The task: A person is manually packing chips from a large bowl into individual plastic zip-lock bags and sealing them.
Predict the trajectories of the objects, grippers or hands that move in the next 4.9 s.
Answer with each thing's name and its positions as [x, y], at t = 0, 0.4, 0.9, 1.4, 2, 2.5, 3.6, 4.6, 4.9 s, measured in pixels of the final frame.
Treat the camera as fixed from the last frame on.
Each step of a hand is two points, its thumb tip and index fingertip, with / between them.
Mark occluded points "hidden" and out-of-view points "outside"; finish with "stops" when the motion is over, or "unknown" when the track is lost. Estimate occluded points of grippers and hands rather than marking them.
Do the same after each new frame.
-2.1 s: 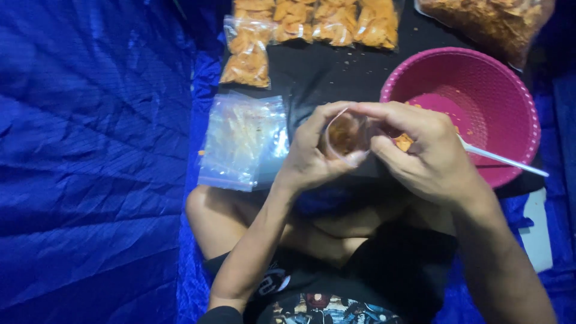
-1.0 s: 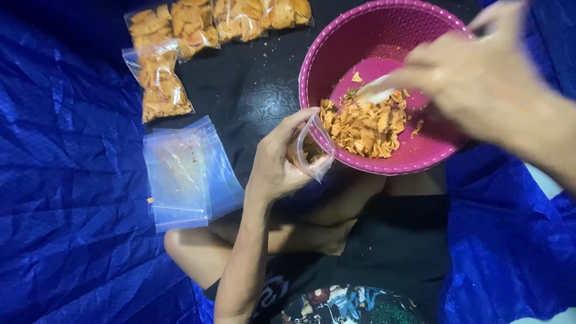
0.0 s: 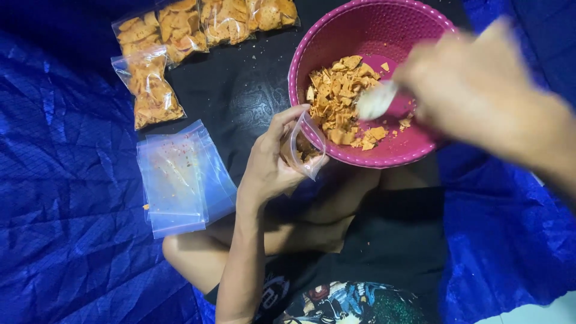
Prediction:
clear zip-lock bag partly filled with chips: [304, 147] [302, 147] [308, 150] [301, 149] [301, 149] [297, 147] [297, 149] [242, 152] [242, 145]
white plastic spoon: [394, 92] [407, 57] [376, 60] [385, 69] [350, 108] [418, 82] [330, 125] [381, 116] [381, 116]
left hand: [323, 162]/[305, 109] [323, 165]/[306, 108] [327, 171]/[310, 110] [327, 181]/[302, 105] [330, 168]/[285, 89] [325, 164]/[284, 93] [320, 168]/[286, 105] [259, 193]/[180, 131] [249, 172]/[221, 140]
right hand: [432, 101]/[421, 90] [435, 63]/[432, 55] [390, 59]/[387, 53] [403, 69]/[396, 66] [395, 125]/[360, 94] [423, 86]/[427, 73] [354, 130]/[341, 114] [280, 185]/[271, 133] [258, 170]/[255, 148]

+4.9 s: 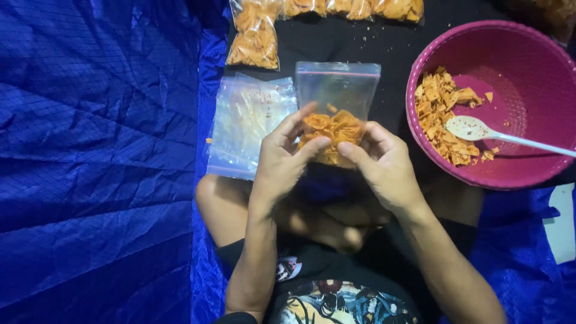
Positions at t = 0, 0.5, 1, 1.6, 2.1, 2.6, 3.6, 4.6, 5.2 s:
clear zip-lock bag partly filled with chips: [335, 117] [328, 117] [348, 113] [337, 109] [354, 98] [352, 113] [317, 120] [344, 111] [330, 115]
left hand: [333, 144]/[316, 104] [332, 138]/[325, 123] [324, 127]/[320, 117] [328, 122]/[324, 133] [345, 137]/[328, 104] [316, 123]/[313, 108] [300, 114]/[268, 70] [294, 109]/[260, 74] [310, 109]/[313, 99]
right hand: [339, 146]/[342, 125] [337, 141]/[353, 101] [352, 120]/[350, 110] [334, 137]/[349, 102] [348, 134]/[368, 100] [340, 136]/[359, 97] [357, 130]/[340, 121] [390, 104]/[373, 95] [360, 108]/[356, 82]

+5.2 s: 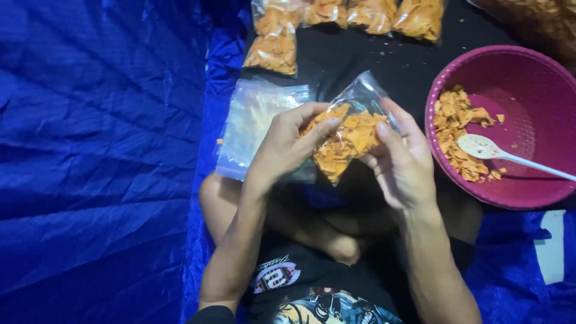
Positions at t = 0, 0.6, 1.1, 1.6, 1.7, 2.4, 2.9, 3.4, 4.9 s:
clear zip-lock bag partly filled with chips: [349, 131] [357, 124] [357, 124] [368, 120] [372, 122] [378, 123] [380, 125] [352, 127] [373, 121]
white plastic spoon: [515, 158] [525, 179] [525, 142] [548, 137] [548, 143] [486, 127] [459, 104] [529, 146] [532, 161]
small orange chip piece: hidden hidden hidden [428, 104] [428, 104] [428, 104] hidden hidden [409, 109]
left hand: [335, 125]/[337, 114] [457, 152]/[434, 103] [455, 145]/[447, 100] [380, 160]/[391, 83] [383, 151]/[394, 77] [385, 136]/[400, 73] [383, 126]/[395, 72] [414, 108]/[409, 114] [382, 140]/[391, 79]
right hand: [383, 130]/[380, 103] [522, 187]/[521, 183] [519, 148]/[518, 140] [554, 147]/[553, 136] [555, 154]/[551, 142] [484, 135]/[482, 122] [470, 98]/[462, 88] [536, 157]/[541, 148] [417, 111]/[417, 110]

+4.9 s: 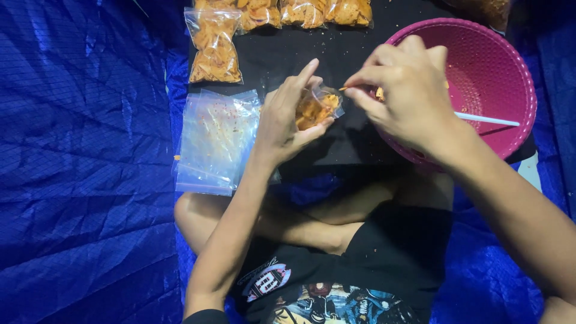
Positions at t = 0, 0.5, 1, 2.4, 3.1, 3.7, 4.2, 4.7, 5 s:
clear zip-lock bag partly filled with chips: [313, 108] [295, 97] [304, 113] [307, 126] [316, 126] [308, 126] [313, 122] [325, 132] [327, 129]
left hand: [330, 123]/[315, 64] [324, 130]/[271, 48] [288, 116]/[283, 92] [289, 119]/[291, 110] [291, 119]/[261, 88] [297, 115]/[264, 58] [299, 114]/[275, 53] [320, 134]/[310, 96] [319, 139]/[310, 100]
right hand: [351, 89]/[351, 87] [316, 96]/[314, 99] [310, 139]/[316, 98] [309, 116]/[320, 90] [341, 142]/[344, 125] [337, 146]/[341, 126] [342, 145]/[348, 125] [340, 156]/[369, 121] [342, 155]/[370, 121]

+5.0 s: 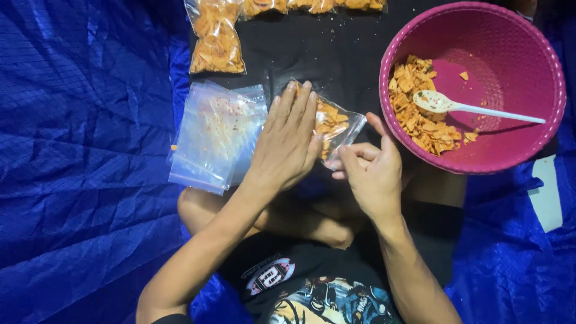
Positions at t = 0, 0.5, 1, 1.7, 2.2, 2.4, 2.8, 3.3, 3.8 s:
clear zip-lock bag partly filled with chips: [329, 124] [314, 116] stops
white plastic spoon: [474, 110] [465, 110] [445, 127] [482, 95] [487, 90] [486, 56] [511, 50] [475, 147] [513, 96]
left hand: [320, 135]/[312, 94] [413, 148]/[416, 113] [412, 146]/[411, 125] [412, 149]/[408, 125] [419, 164]/[399, 127] [420, 164]/[401, 129] stops
right hand: [344, 151]/[374, 117] [473, 116]/[475, 107] [472, 140]/[463, 140] [490, 95]/[490, 112] [518, 111]/[512, 94] [501, 70]/[503, 61] [541, 44]/[529, 43] [493, 158]/[500, 160] [537, 113]/[535, 104]

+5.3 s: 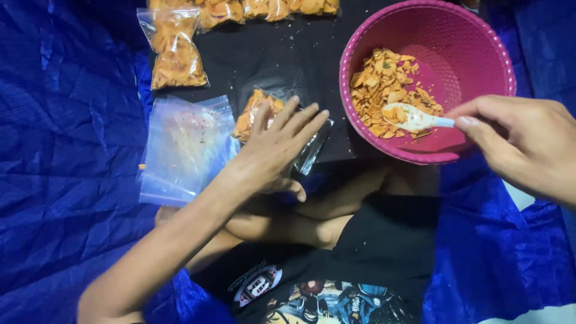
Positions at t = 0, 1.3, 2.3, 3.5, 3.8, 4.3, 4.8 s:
clear zip-lock bag partly filled with chips: [275, 126] [277, 129] [290, 129] [287, 142] [287, 133] [236, 120] [253, 116]
white plastic spoon: [439, 121] [491, 96] [456, 88] [349, 146] [390, 126] [386, 122] [386, 122]
left hand: [291, 204]/[323, 113] [352, 167]/[348, 94] [334, 119]/[307, 63] [318, 182]/[310, 99] [316, 171]/[292, 82] [224, 100]/[201, 46] [255, 130]/[203, 88]
right hand: [470, 124]/[456, 120] [528, 104]/[512, 93] [484, 94]/[469, 83] [383, 164]/[364, 132] [435, 168]/[412, 121] [334, 182]/[330, 135] [273, 130]/[276, 103]

